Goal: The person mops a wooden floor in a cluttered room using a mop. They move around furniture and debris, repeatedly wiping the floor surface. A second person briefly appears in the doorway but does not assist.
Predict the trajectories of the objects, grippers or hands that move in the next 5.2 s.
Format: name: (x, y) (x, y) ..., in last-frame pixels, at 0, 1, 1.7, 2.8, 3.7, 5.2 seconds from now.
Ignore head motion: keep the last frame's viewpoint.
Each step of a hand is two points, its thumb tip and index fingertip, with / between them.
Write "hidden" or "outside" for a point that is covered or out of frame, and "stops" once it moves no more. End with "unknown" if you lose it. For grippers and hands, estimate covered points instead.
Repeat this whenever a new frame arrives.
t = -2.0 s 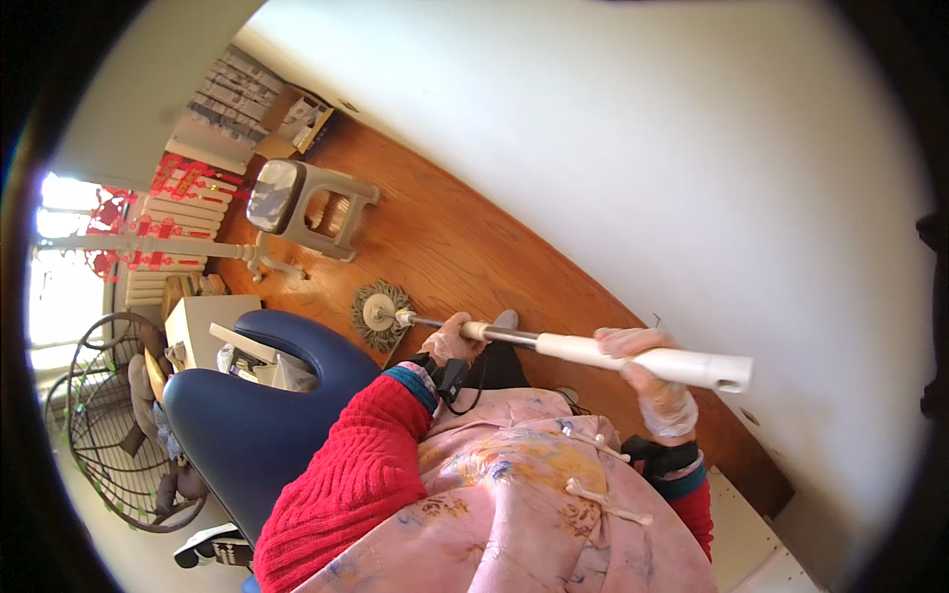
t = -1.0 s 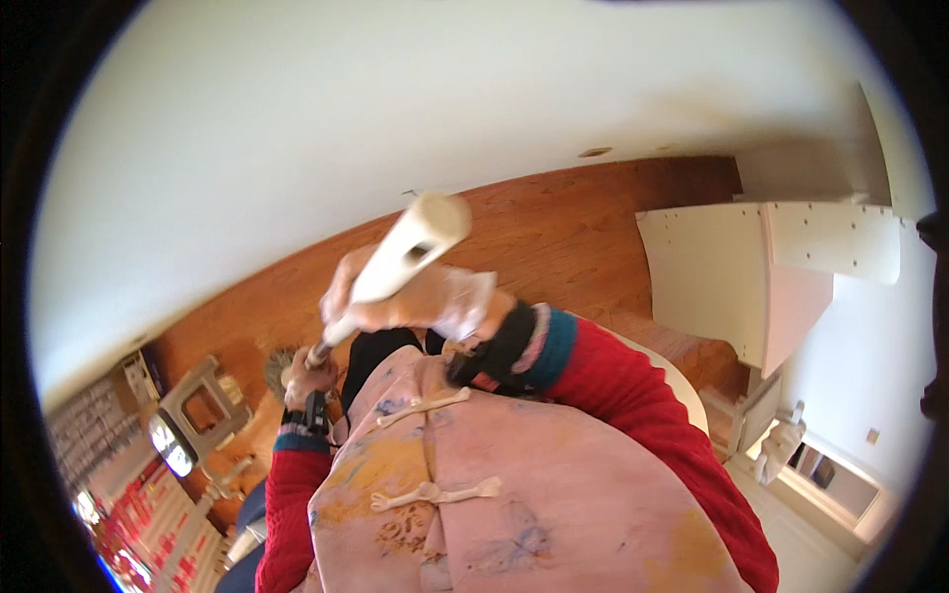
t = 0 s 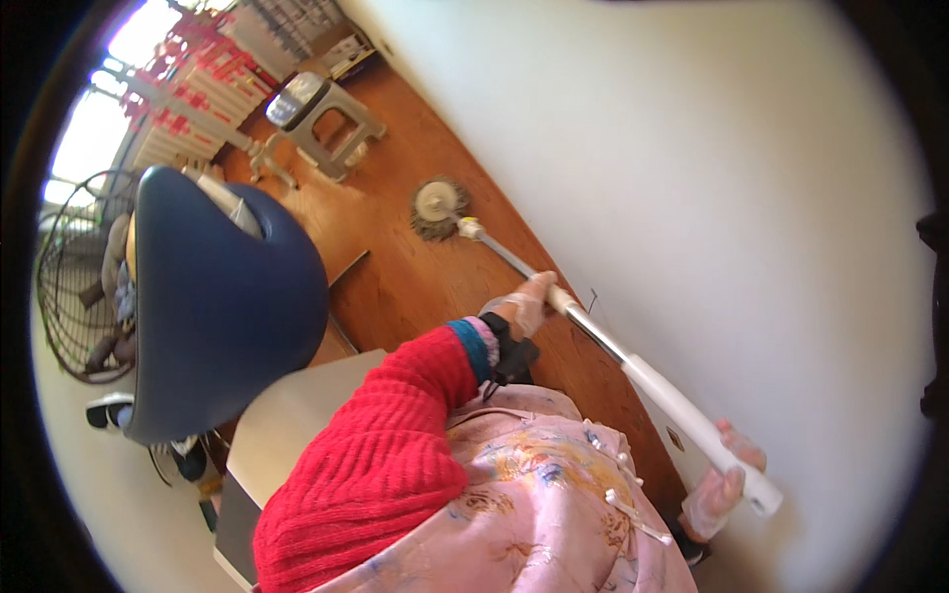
spin mop with white and steel handle: (562, 301) (409, 243) (601, 343) (549, 340) (500, 347) (443, 384)
left hand: (550, 271)/(556, 283) (426, 240)/(435, 244) (619, 333)/(620, 336) (560, 324)/(559, 326) (503, 331)/(501, 332) (449, 357)/(449, 360)
right hand: (736, 473)/(740, 447) (556, 318)/(557, 297) (773, 501)/(779, 476) (734, 466)/(741, 436) (680, 426)/(684, 403) (615, 474)/(616, 449)

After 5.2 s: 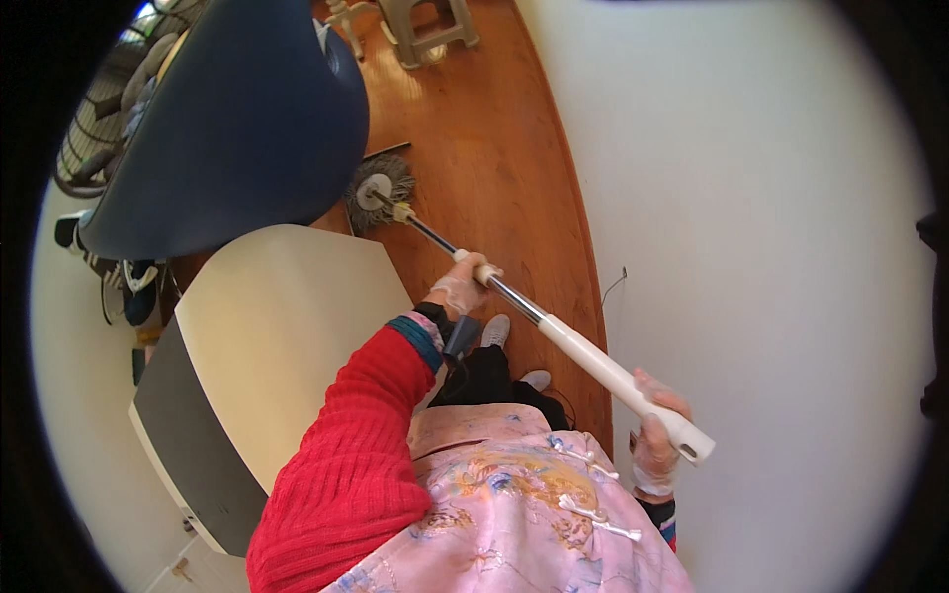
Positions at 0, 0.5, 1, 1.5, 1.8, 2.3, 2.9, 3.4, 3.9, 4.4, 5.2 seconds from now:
spin mop with white and steel handle: (485, 274) (635, 379) (650, 460) (519, 357) (496, 352) (652, 481) (647, 503) (568, 438) (656, 485) (671, 470) (609, 412)
left hand: (484, 259)/(481, 262) (641, 371)/(642, 365) (663, 443)/(659, 440) (517, 322)/(511, 321) (483, 299)/(490, 303) (654, 441)/(652, 440) (655, 470)/(652, 469) (562, 385)/(563, 386) (657, 448)/(660, 452) (674, 440)/(667, 434) (606, 366)/(610, 367)
right hand: (651, 422)/(659, 396) (736, 584)/(750, 560) outside (670, 504)/(679, 482) (647, 522)/(660, 498) outside outside (704, 581)/(717, 560) outside outside (760, 566)/(771, 543)

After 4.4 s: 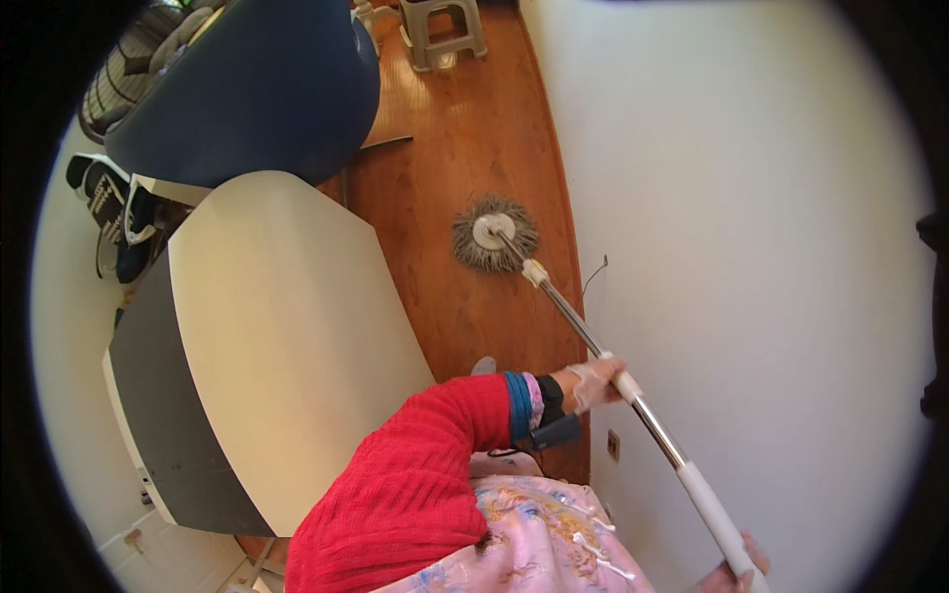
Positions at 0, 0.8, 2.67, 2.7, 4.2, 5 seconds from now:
spin mop with white and steel handle: (623, 382) (547, 293) (519, 335) (520, 333) (535, 297) (442, 190)
left hand: (627, 363)/(622, 366) (550, 272)/(556, 279) (522, 303)/(534, 304) (522, 302)/(534, 303) (542, 273)/(548, 277) (483, 198)/(485, 203)
right hand: (755, 577)/(755, 554) (745, 457)/(752, 433) (831, 415)/(822, 412) (827, 417)/(818, 412) (722, 467)/(731, 457) (613, 507)/(660, 453)

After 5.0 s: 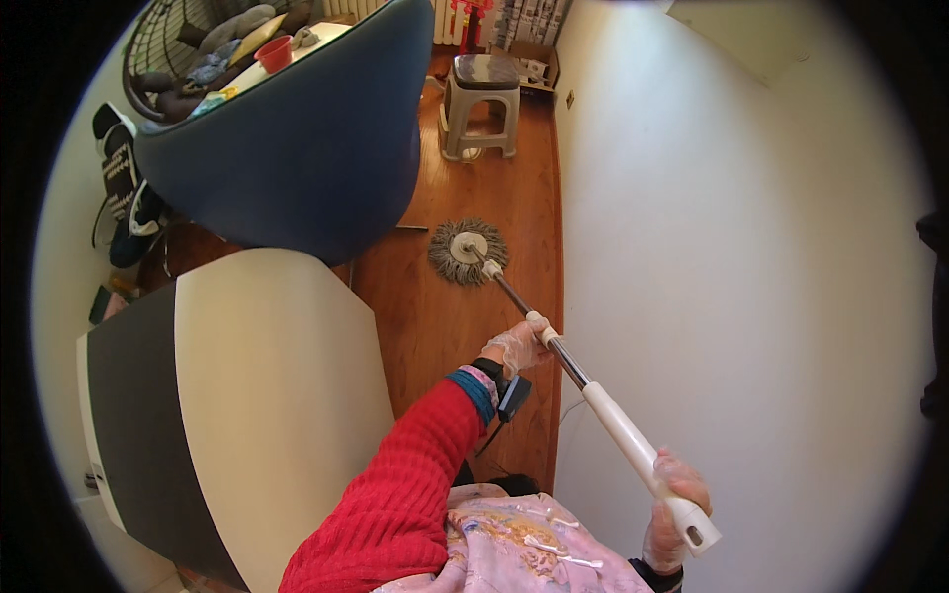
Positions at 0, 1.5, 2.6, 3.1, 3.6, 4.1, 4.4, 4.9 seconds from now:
spin mop with white and steel handle: (546, 334) (579, 183) (496, 158) (572, 157) (589, 111) (578, 105) (571, 121) (546, 138)
gray plastic stool with worn seat: (482, 101) (482, 101) (482, 101) (482, 101) (482, 101) (482, 101) (456, 85) (437, 73)
left hand: (544, 322)/(544, 326) (584, 215)/(587, 227) (497, 188)/(499, 200) (576, 181)/(581, 195) (599, 143)/(600, 155) (586, 134)/(591, 147) (576, 150)/(579, 163) (545, 166)/(550, 180)
right hand: (662, 504)/(676, 484) (824, 302)/(832, 305) (656, 172)/(664, 173) (822, 237)/(825, 245) (686, 144)/(702, 150) (685, 125)/(700, 126) (719, 155)/(736, 162) (751, 192)/(763, 204)

